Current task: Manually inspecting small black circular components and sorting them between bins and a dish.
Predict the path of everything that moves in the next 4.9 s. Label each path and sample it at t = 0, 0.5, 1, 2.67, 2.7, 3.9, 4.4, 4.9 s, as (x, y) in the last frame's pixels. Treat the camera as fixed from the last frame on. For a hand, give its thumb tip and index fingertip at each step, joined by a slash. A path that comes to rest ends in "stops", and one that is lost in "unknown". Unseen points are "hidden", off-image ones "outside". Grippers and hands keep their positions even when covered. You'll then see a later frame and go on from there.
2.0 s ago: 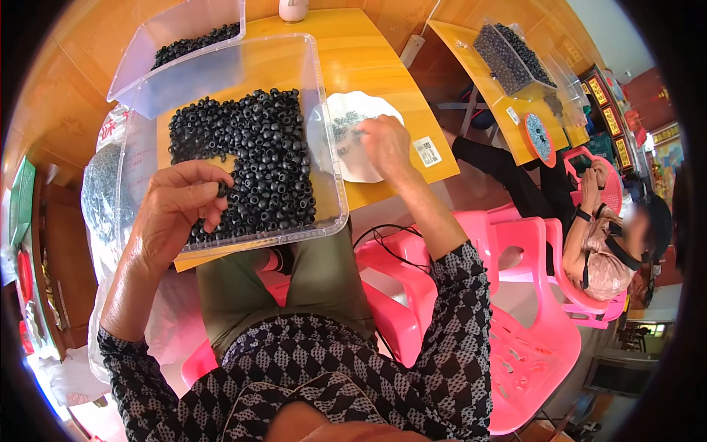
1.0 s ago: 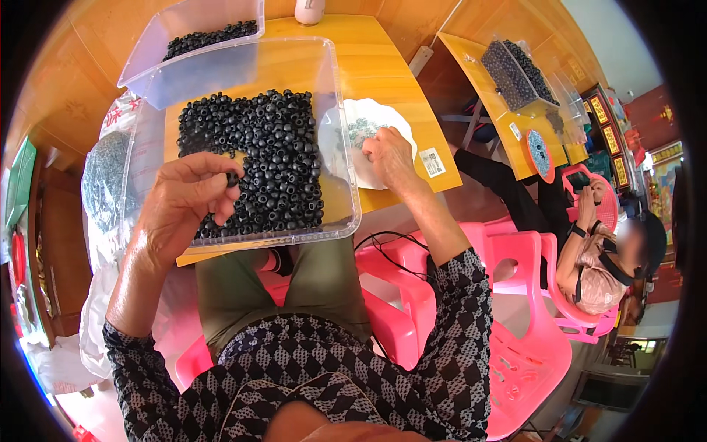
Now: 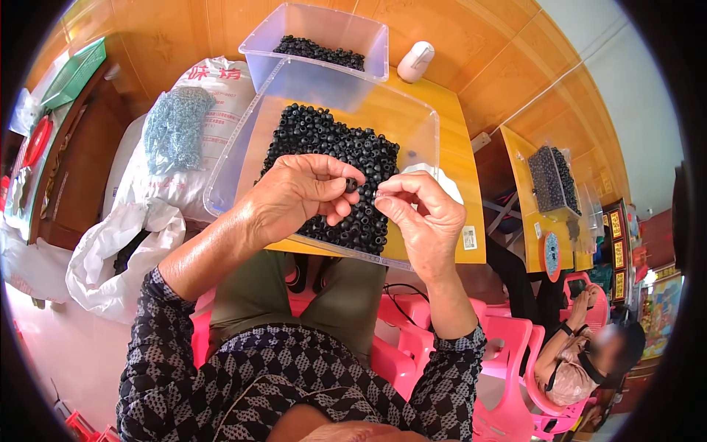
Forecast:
black ring-shaped component: (351, 185) (348, 186) (351, 190) (292, 129) (294, 128) (297, 132) stops
small clear disc: (376, 194) (358, 194) hidden hidden hidden hidden hidden hidden
left hand: (344, 177)/(358, 179) (343, 181)/(351, 179) (348, 190)/(352, 185) (284, 126)/(297, 134) (284, 126)/(296, 134) (287, 128)/(299, 138) stops
right hand: (381, 201)/(386, 190) (364, 201)/(371, 190) (357, 204)/(366, 195) (299, 169)/(301, 172) (295, 170)/(297, 173) (316, 168)/(315, 169) (288, 180)/(291, 181) (282, 182)/(282, 180)

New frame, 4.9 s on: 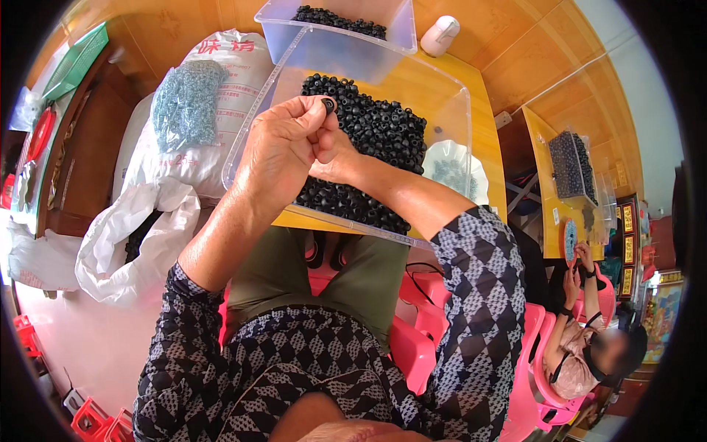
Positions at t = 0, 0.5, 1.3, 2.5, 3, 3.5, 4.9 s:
black ring-shaped component: (328, 105) (332, 109) (358, 138) (367, 150) (368, 153) (370, 165) (364, 163)
small black insert: hidden (352, 146) (392, 155) (378, 152) (377, 155) (379, 167) hidden
left hand: (319, 102)/(330, 108) (321, 98)/(332, 113) (352, 130)/(356, 136) (360, 147)/(366, 147) (364, 151)/(367, 149) (366, 166)/(369, 160) (365, 166)/(370, 165)
right hand: (303, 155)/(303, 154) (363, 149)/(355, 141) (401, 154)/(396, 144) (383, 154)/(388, 141) (381, 158)/(386, 146) (380, 171)/(387, 157) (367, 163)/(367, 153)

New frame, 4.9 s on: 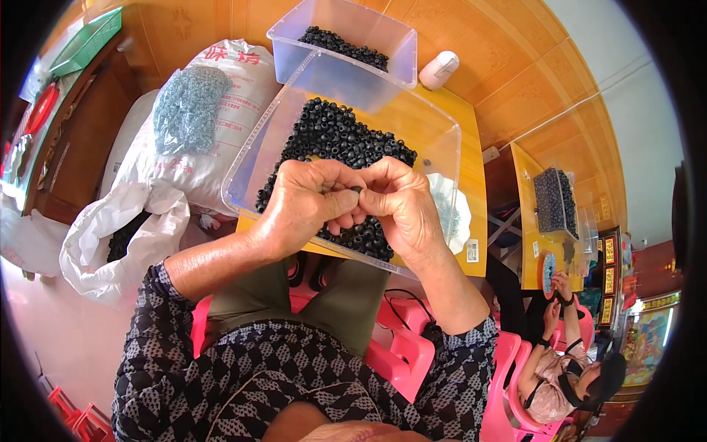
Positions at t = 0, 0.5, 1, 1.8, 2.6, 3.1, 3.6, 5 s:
black ring-shaped component: hidden hidden hidden hidden (349, 170) (367, 195) (366, 191) (385, 196)
left hand: (358, 194)/(362, 194) (358, 194)/(365, 192) (359, 191)/(366, 189) (342, 145)/(349, 147) (344, 166)/(343, 168) (370, 191)/(369, 192) (369, 187)/(368, 189) (382, 191)/(389, 193)
right hand: (360, 192)/(360, 182) (374, 188)/(359, 183) (367, 187)/(354, 183) (437, 186)/(427, 183) (437, 226)/(436, 219) (442, 216)/(440, 206) (451, 216)/(447, 209) (466, 220)/(473, 213)

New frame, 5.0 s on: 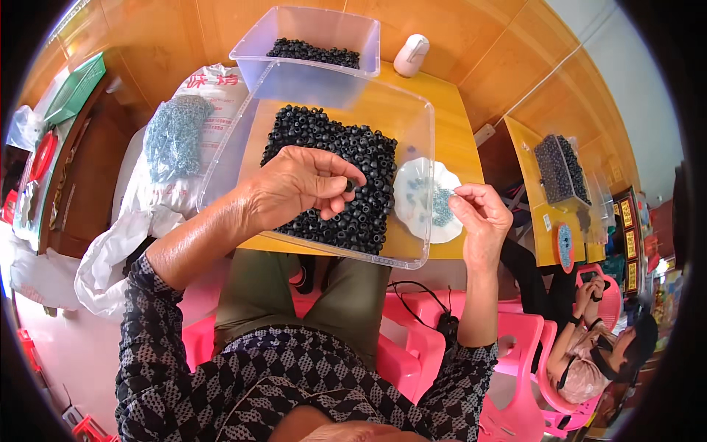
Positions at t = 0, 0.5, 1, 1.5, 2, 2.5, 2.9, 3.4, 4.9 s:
black ring-shaped component: (350, 186) (342, 189) (344, 198) (339, 180) (293, 138) (303, 136) (301, 119) (297, 120) (334, 166)
small clear disc: (452, 193) (363, 194) hidden hidden hidden hidden hidden hidden hidden
left hand: (345, 181)/(354, 182) (339, 188)/(345, 183) (342, 206)/(343, 193) (335, 178)/(342, 183) (284, 134)/(297, 138) (288, 129)/(298, 139) (290, 115)/(298, 126) (287, 117)/(295, 129) (326, 159)/(331, 171)
right hand: (451, 200)/(457, 191) (372, 202)/(377, 192) (352, 209)/(361, 200) (340, 179)/(351, 173) unknown

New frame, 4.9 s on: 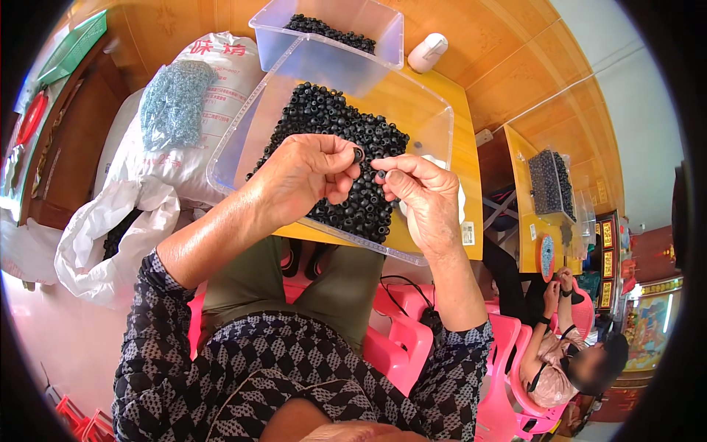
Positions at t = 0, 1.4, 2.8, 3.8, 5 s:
black ring-shaped component: (358, 155) (364, 174) (362, 196) hidden hidden
left hand: (351, 147)/(353, 160) (361, 176)/(362, 172) (355, 195)/(360, 191) (340, 42)/(337, 46) (323, 161)/(326, 163)
right hand: (386, 175)/(380, 163) (373, 186)/(382, 171) (366, 209)/(364, 171) (427, 176)/(418, 168) (430, 206)/(428, 202)

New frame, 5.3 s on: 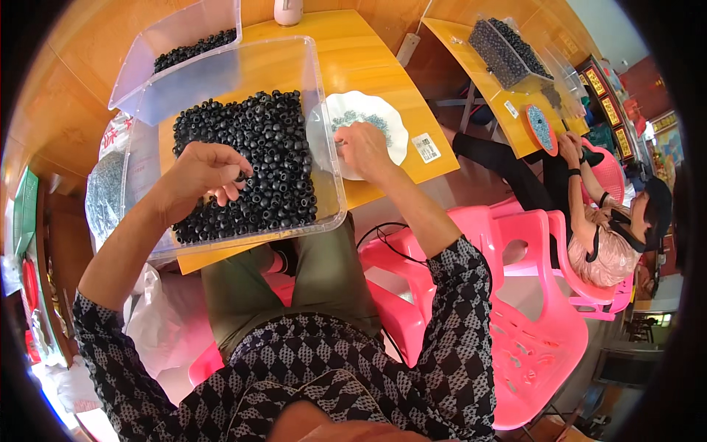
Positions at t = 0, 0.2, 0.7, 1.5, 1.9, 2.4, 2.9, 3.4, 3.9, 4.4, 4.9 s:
black ring-shaped component: (242, 176) (254, 173) (262, 172) (256, 170) (255, 172) (253, 168) (251, 165) (250, 153) (249, 153) (240, 165) (239, 172)
small clear disc: hidden hidden hidden hidden hidden hidden hidden hidden (370, 121) (268, 163) (239, 176)
left hand: (241, 172)/(246, 175) (252, 172)/(255, 172) (259, 172)/(260, 168) (253, 166)/(253, 166) (253, 168)/(253, 167) unknown
right hand: (344, 145)/(340, 141) (350, 138)/(344, 134) (366, 136)/(361, 121) (364, 138)/(354, 136) (373, 152)/(365, 145) (371, 136)/(368, 133) (360, 133)/(363, 134) (369, 128)/(366, 125) (374, 124)/(372, 116) (277, 167)/(276, 152) (249, 179)/(243, 168)

